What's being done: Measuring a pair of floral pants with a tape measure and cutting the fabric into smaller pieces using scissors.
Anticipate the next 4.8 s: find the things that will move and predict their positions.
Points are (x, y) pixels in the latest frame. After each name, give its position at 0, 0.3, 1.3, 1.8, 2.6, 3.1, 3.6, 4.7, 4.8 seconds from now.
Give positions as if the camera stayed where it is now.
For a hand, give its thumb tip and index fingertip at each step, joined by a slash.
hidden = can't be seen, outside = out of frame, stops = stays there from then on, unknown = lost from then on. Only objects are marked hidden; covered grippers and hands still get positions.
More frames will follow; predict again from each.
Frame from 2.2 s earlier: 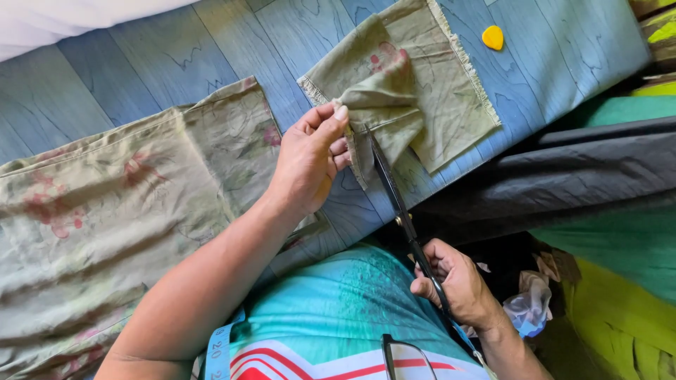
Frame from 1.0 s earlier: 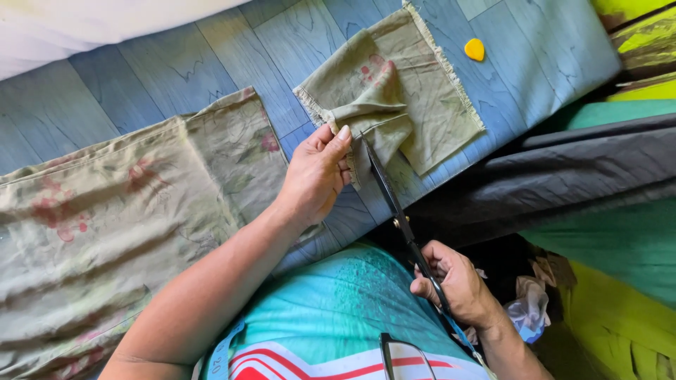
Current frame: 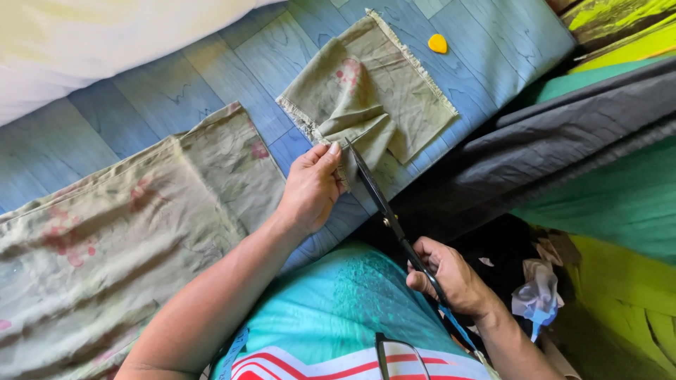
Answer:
large black tailor's scissors: (394, 224) (392, 219) (410, 200) (405, 234) (395, 223) (396, 222) (391, 213) (385, 208) (384, 207)
small olive floral fabric piece: (343, 114) (343, 111) (372, 82) (343, 108) (339, 108) (338, 107) (337, 105) (332, 101) (332, 103)
left hand: (340, 143)/(351, 141) (343, 145)/(356, 147) (339, 74)/(353, 79) (348, 151)/(353, 149) (338, 157)/(344, 153) (337, 155)/(343, 147) (337, 155)/(343, 149) (325, 138)/(314, 153) (324, 140)/(315, 155)
right hand: (408, 280)/(413, 271) (405, 276)/(412, 267) (413, 262)/(426, 253) (418, 291)/(429, 283) (414, 281)/(422, 270) (409, 274)/(427, 268) (406, 269)/(417, 257) (403, 263)/(413, 254) (402, 262)/(412, 253)

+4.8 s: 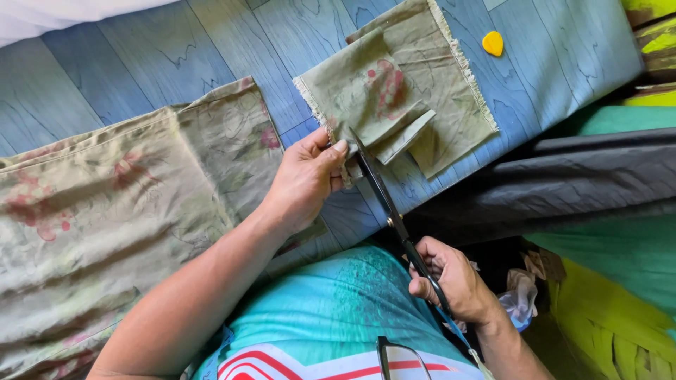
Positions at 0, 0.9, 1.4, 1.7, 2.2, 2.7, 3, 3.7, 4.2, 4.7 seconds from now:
large black tailor's scissors: (397, 222) (398, 212) (399, 216) (395, 215) (445, 202) (413, 239) (411, 236) (405, 229) (402, 215) (402, 212)
small olive floral fabric piece: (363, 100) (376, 104) (379, 106) (378, 107) (433, 59) (391, 110) (392, 113) (391, 111) (390, 110) (395, 104)
left hand: (347, 142)/(334, 158) (343, 88)/(329, 117) (341, 108)/(348, 112) (341, 120)/(354, 112) (414, 48)/(397, 72) (370, 143)/(365, 151) (370, 148)/(371, 155) (365, 147)/(376, 137) (367, 152)/(377, 137) (353, 107)/(365, 111)
right hand: (410, 288)/(418, 273) (404, 277)/(421, 265) (411, 287)/(417, 268) (411, 285)/(412, 265) (441, 275)/(446, 247) (429, 308)/(430, 291) (423, 305)/(425, 289) (413, 292)/(421, 282) (411, 282)/(417, 268) (406, 278)/(418, 264)

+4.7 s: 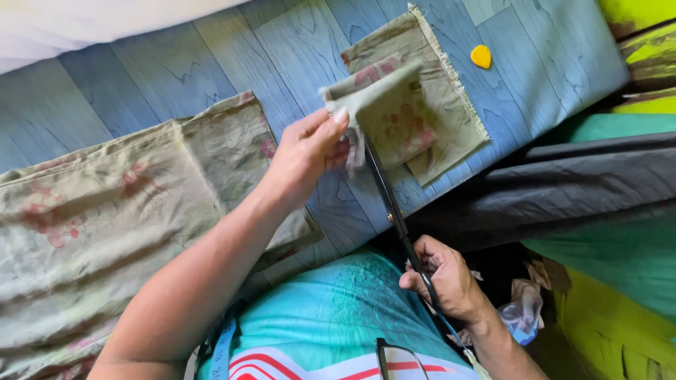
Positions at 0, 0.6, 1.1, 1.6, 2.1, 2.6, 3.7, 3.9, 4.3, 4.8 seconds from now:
large black tailor's scissors: (397, 217) (399, 219) (395, 218) (396, 215) (390, 208) (388, 209) (384, 205) (405, 192) (417, 224) (407, 252)
small olive floral fabric piece: (386, 113) (379, 112) (379, 113) (379, 112) (378, 110) (379, 114) (376, 112) (390, 85) (415, 108) (384, 128)
left hand: (345, 117)/(357, 120) (347, 122)/(361, 109) (349, 129)/(359, 106) (352, 121)/(362, 100) (350, 122)/(357, 106) (346, 105)/(355, 100) (340, 102)/(351, 99) (377, 29)/(381, 46) (387, 97)/(371, 114) (370, 142)/(343, 147)
right hand: (401, 282)/(414, 269) (406, 289)/(412, 272) (398, 280)/(409, 267) (406, 283)/(411, 266) (392, 271)/(399, 253) (388, 271)/(402, 258) (386, 265)/(396, 254) (400, 249)/(418, 238) (419, 295)/(429, 279) (420, 322)/(421, 300)

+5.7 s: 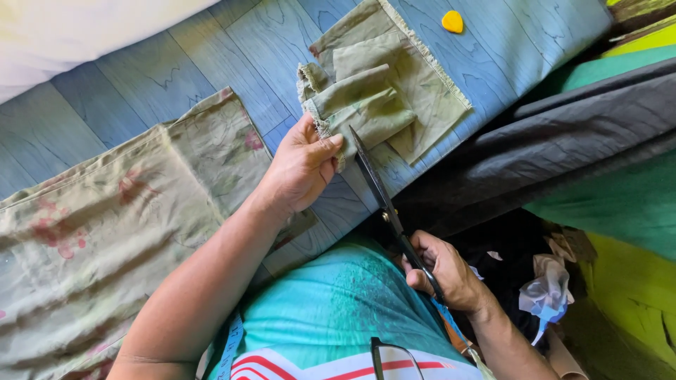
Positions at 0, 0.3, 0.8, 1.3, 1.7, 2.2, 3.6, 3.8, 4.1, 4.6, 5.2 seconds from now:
large black tailor's scissors: (393, 216) (391, 212) (392, 213) (388, 203) (387, 202) (385, 196) (387, 190) (387, 191) (387, 191) (383, 186) (394, 168)
small olive floral fabric piece: (359, 104) (358, 102) (357, 101) (358, 100) (356, 96) (358, 98) (356, 94) (355, 93) (355, 94) (357, 96) (347, 77)
left hand: (343, 137)/(335, 122) (341, 135)/(337, 116) (341, 136)/(345, 108) (343, 138)/(348, 111) (333, 127)/(344, 96) (324, 112)/(335, 96) (333, 117)/(335, 113) (333, 117)/(334, 112) (331, 120)/(336, 112) (335, 127)/(340, 123) (332, 36)/(317, 75)
right hand: (410, 281)/(411, 265) (405, 276)/(410, 262) (403, 274)/(414, 262) (398, 267)/(413, 253) (396, 262)/(415, 251) (398, 257)/(409, 247) (400, 253)/(411, 240) (397, 252)/(413, 239) (403, 251)/(413, 242) (397, 247)/(408, 236) (402, 235)/(415, 218)

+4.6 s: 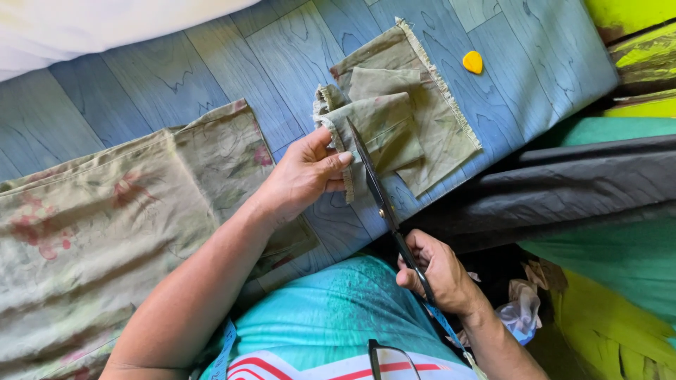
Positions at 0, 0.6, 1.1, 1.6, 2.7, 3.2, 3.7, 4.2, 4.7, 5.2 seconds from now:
large black tailor's scissors: (389, 214) (402, 198) (404, 245) (396, 235) (388, 216) (388, 217) (389, 224) (386, 220) stops
left hand: (350, 154)/(356, 149) (365, 70)/(345, 107) (360, 158)/(343, 169) (357, 161)/(366, 152) (356, 164)/(363, 156) (349, 154)/(357, 146) (332, 123)/(337, 86) (336, 127)/(338, 87) (333, 126)/(337, 87) (340, 131)/(335, 85)
right hand: (399, 280)/(408, 265) (404, 267)/(416, 249) (418, 311)/(422, 291) (410, 301)/(413, 284) (401, 282)/(407, 268) (401, 282)/(410, 268) (403, 293)/(410, 273) (397, 289)/(407, 268) stops

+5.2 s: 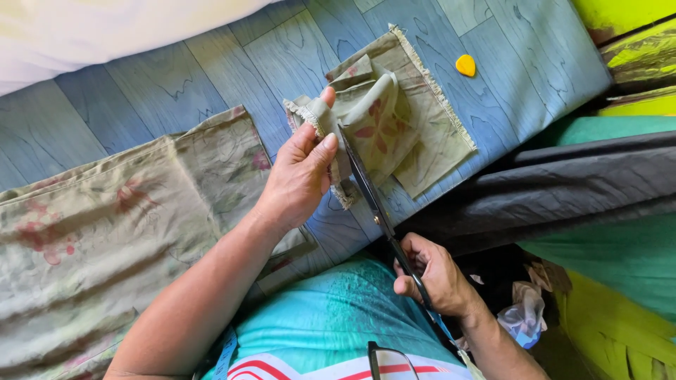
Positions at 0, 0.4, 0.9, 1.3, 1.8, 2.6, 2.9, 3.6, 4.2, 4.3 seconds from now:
narrow frayed fabric strip: hidden hidden hidden hidden (322, 152) (309, 151) (304, 153) (317, 148) (323, 155) (325, 155)
left hand: (335, 137)/(330, 92) (335, 137)/(333, 94) (341, 145)/(340, 101) (338, 150)/(341, 107) (316, 134)/(331, 110) (308, 129)/(325, 153) (307, 122)/(308, 84) (292, 117)/(326, 86) (305, 136)/(335, 101) (309, 139)/(337, 103)

